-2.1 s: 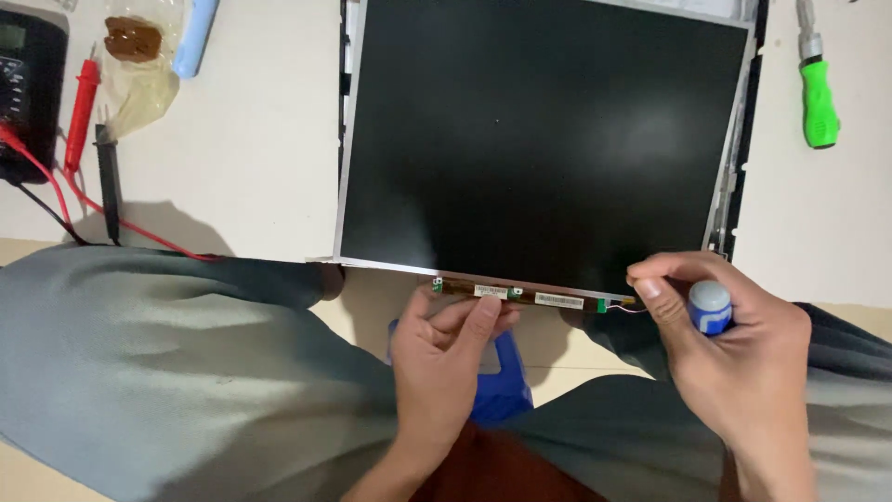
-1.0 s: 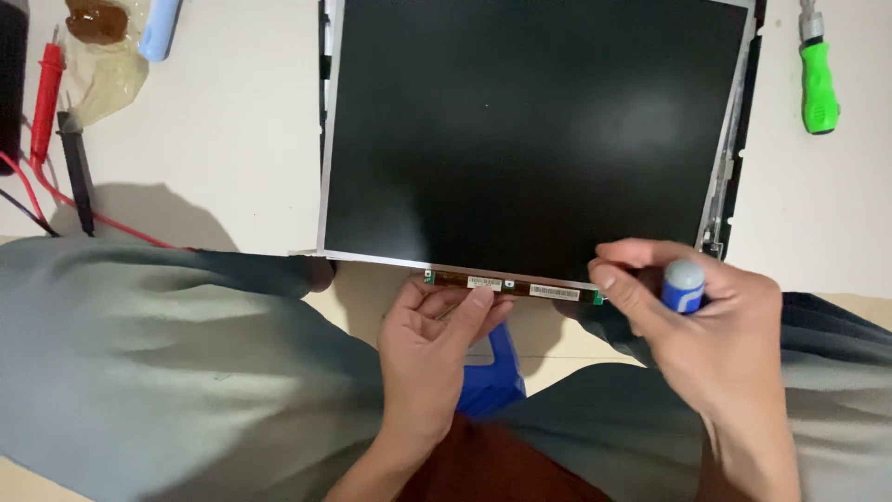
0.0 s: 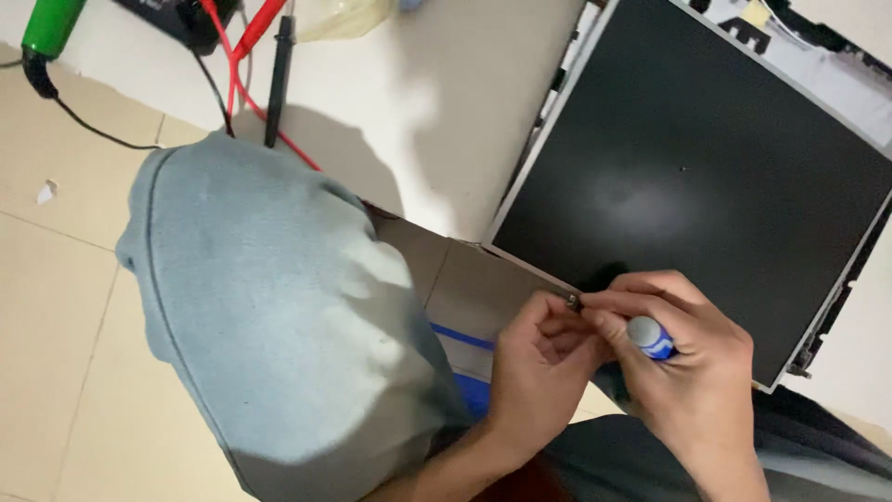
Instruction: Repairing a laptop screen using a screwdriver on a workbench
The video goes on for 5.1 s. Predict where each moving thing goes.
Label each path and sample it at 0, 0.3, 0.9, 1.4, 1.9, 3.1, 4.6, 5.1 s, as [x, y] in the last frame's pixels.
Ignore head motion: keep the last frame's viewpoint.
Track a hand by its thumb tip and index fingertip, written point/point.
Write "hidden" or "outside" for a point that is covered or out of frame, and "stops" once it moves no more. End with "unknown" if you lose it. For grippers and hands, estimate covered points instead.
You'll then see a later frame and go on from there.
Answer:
blue and gray screwdriver: [651, 339] [635, 334] [635, 332] [636, 330] [687, 292] [613, 475] [665, 448] [724, 419]
narrow inverter circuit board: [577, 303] [569, 300] [567, 302] [568, 301] [629, 329] [635, 326] stops
left hand: [611, 331]/[585, 329] [603, 331]/[585, 331] [606, 334]/[582, 330] [607, 333]/[581, 330] [613, 333]/[578, 335] [616, 327]/[592, 315] stops
right hand: [595, 311]/[586, 305] [575, 308]/[574, 298] [577, 309]/[570, 294] [580, 307]/[572, 293] [620, 262]/[618, 255] [614, 500]/[601, 486] [647, 486]/[675, 474] [727, 415]/[730, 417]

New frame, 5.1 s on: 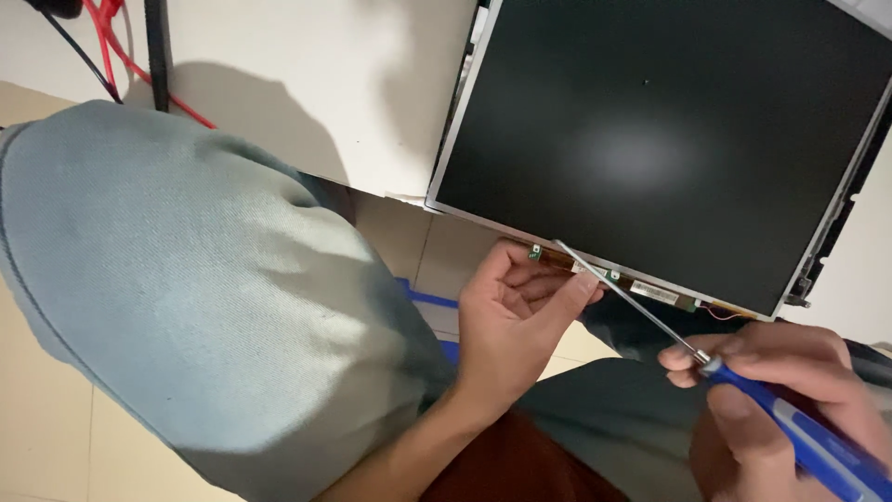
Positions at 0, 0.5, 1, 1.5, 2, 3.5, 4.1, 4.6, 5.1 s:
blue and gray screwdriver: [715, 370] [713, 362] [710, 349] [708, 343] [704, 342] [703, 352] stops
left hand: [591, 282]/[566, 265] [594, 288]/[564, 268] [592, 288]/[560, 271] [592, 287]/[561, 269] [593, 288]/[560, 269] [535, 260]/[555, 280] [534, 261]/[559, 279] [536, 259]/[557, 279] [545, 255]/[563, 271]
right hand: [718, 365]/[721, 366] [713, 355]/[718, 360] [718, 352]/[725, 344] [717, 346]/[723, 337] [710, 349]/[715, 338] [705, 352]/[714, 347] [699, 351]/[711, 350] stops

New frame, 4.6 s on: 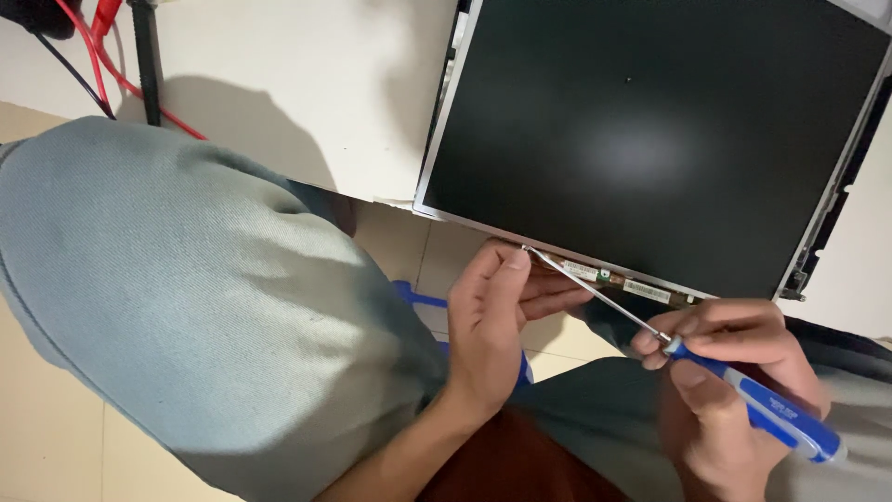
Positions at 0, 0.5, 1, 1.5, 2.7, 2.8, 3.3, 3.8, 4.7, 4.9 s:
blue and gray screwdriver: [680, 350] [683, 352] [708, 338] [712, 344] [709, 325] [707, 326] [708, 329] [703, 326] [702, 322] [694, 319]
right hand: [678, 354]/[693, 350] [679, 351]/[691, 348] [703, 339]/[718, 338] [702, 338]/[715, 335] [711, 327]/[712, 319] [710, 329]/[713, 320] [710, 329]/[707, 319] [700, 323]/[699, 314] [705, 317]/[702, 306] [717, 326]/[708, 312]

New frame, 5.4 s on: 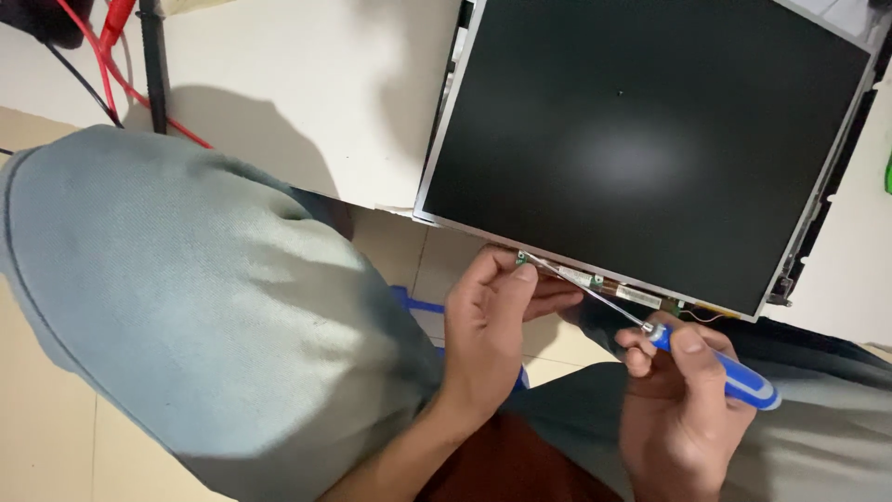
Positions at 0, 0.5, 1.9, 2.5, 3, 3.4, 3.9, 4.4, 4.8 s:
blue and gray screwdriver: [656, 335] [654, 334] [653, 322] [649, 319] [660, 328] [713, 337] [778, 350] [887, 386] outside
narrow inverter circuit board: [598, 283] [598, 285] [597, 285] [596, 283] [598, 284] [605, 286] [607, 282] [639, 303] [639, 303]
left hand: [530, 269]/[542, 281] [530, 270]/[541, 281] [533, 273]/[542, 276] [533, 272]/[545, 274] [506, 263]/[546, 270] [513, 267]/[555, 270] [551, 273]/[549, 274] [574, 376]/[584, 345] unknown
right hand: [686, 331]/[681, 338] [681, 330]/[672, 337] [684, 309]/[666, 317] [682, 303]/[663, 314] [690, 320]/[678, 338] [749, 337]/[740, 353] [814, 352]/[802, 368] outside outside

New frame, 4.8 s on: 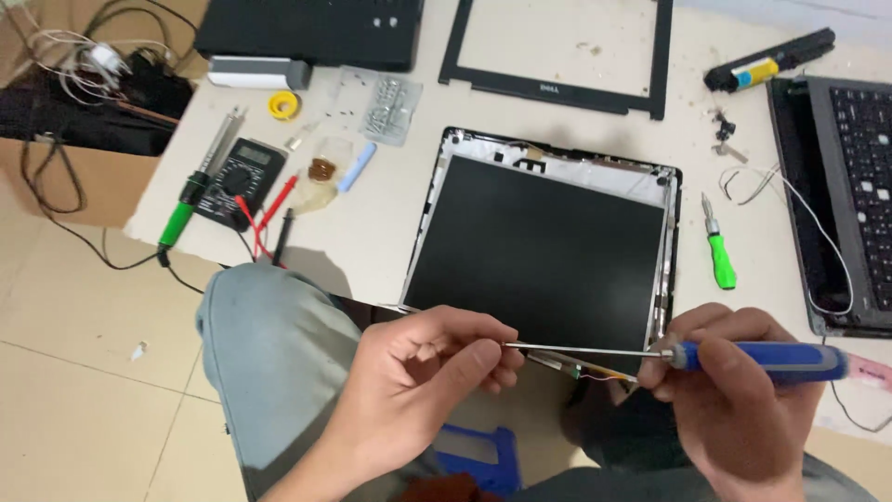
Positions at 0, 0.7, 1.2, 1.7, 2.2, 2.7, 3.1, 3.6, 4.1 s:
blue and gray screwdriver: [680, 356] [701, 372] [660, 370] [661, 366] [661, 391] [653, 396] [644, 404] stops
left hand: [491, 348]/[515, 338] [404, 352]/[417, 339] [405, 340]/[409, 328] [406, 363]/[426, 360] [411, 378]/[430, 377] [414, 380]/[425, 375] [410, 373]/[423, 371] [404, 374]/[424, 370] [399, 380]/[424, 359]
right hand: [705, 344]/[694, 354] [745, 361]/[728, 348] [702, 361]/[681, 341] [695, 347]/[675, 350] [694, 377]/[678, 369] [680, 398]/[679, 377] [644, 421]/[670, 395] stops

